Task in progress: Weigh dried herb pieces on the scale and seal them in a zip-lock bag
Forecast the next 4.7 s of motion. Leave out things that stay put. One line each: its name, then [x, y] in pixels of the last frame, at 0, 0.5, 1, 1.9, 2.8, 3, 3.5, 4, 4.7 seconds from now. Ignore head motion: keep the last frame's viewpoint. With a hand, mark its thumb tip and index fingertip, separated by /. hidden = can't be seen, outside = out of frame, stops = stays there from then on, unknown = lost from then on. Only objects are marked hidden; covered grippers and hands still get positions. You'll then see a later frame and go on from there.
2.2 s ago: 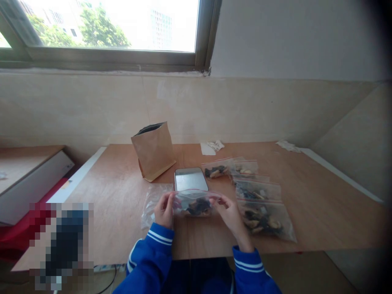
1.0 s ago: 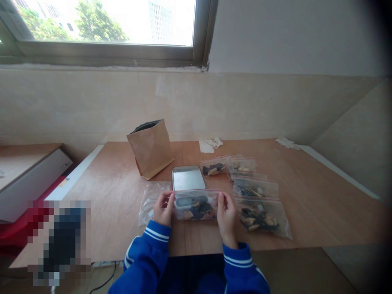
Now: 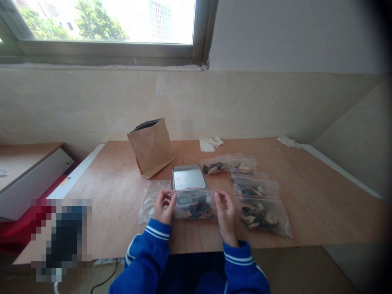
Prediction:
left hand: [176, 195]/[173, 195] [176, 195]/[174, 197] [175, 193]/[173, 192] [175, 194]/[174, 192] [179, 196]/[178, 196] [179, 196]/[178, 197] [182, 198]/[182, 200] stops
right hand: [217, 195]/[214, 194] [215, 195]/[215, 195] [216, 195]/[213, 194] [211, 196]/[211, 194] [211, 196]/[208, 195] [211, 196]/[208, 195] [206, 199]/[203, 198] [208, 199]/[207, 198] [207, 199]/[202, 198]

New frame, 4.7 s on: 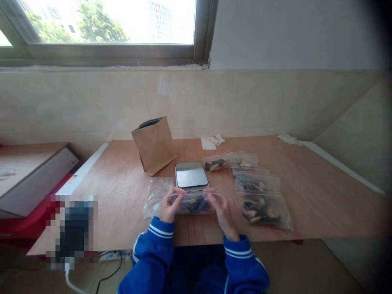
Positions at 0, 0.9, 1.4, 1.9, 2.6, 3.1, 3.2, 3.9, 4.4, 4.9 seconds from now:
clear zip-lock bag of dried herbs: [195, 203] [193, 206] [194, 206] [193, 207] [194, 209] [193, 210] [193, 210] [193, 211] [192, 211] [198, 201]
left hand: [183, 194]/[185, 195] [185, 196]/[185, 195] [185, 197]/[185, 195] [186, 198]/[185, 199] [189, 201]/[189, 202] [189, 200]/[188, 202] [189, 200]/[188, 201] [191, 203]/[191, 203] [190, 202]/[190, 204] [193, 191]/[193, 192]
right hand: [209, 194]/[204, 194] [203, 197]/[201, 197] [205, 196]/[200, 195] [205, 195]/[201, 197] [200, 199]/[200, 195] [197, 202]/[196, 202] [197, 202]/[197, 204] [197, 202]/[195, 203] [192, 202]/[192, 203] [204, 191]/[200, 194]

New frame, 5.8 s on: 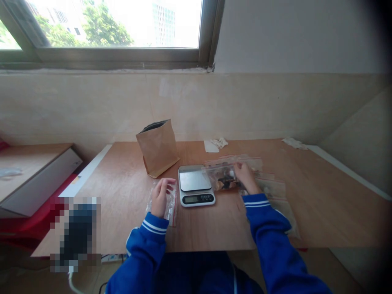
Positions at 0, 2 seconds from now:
left hand: [167, 179]/[174, 183] [156, 166]/[149, 161]
right hand: [234, 161]/[234, 166] [247, 253]/[252, 266]

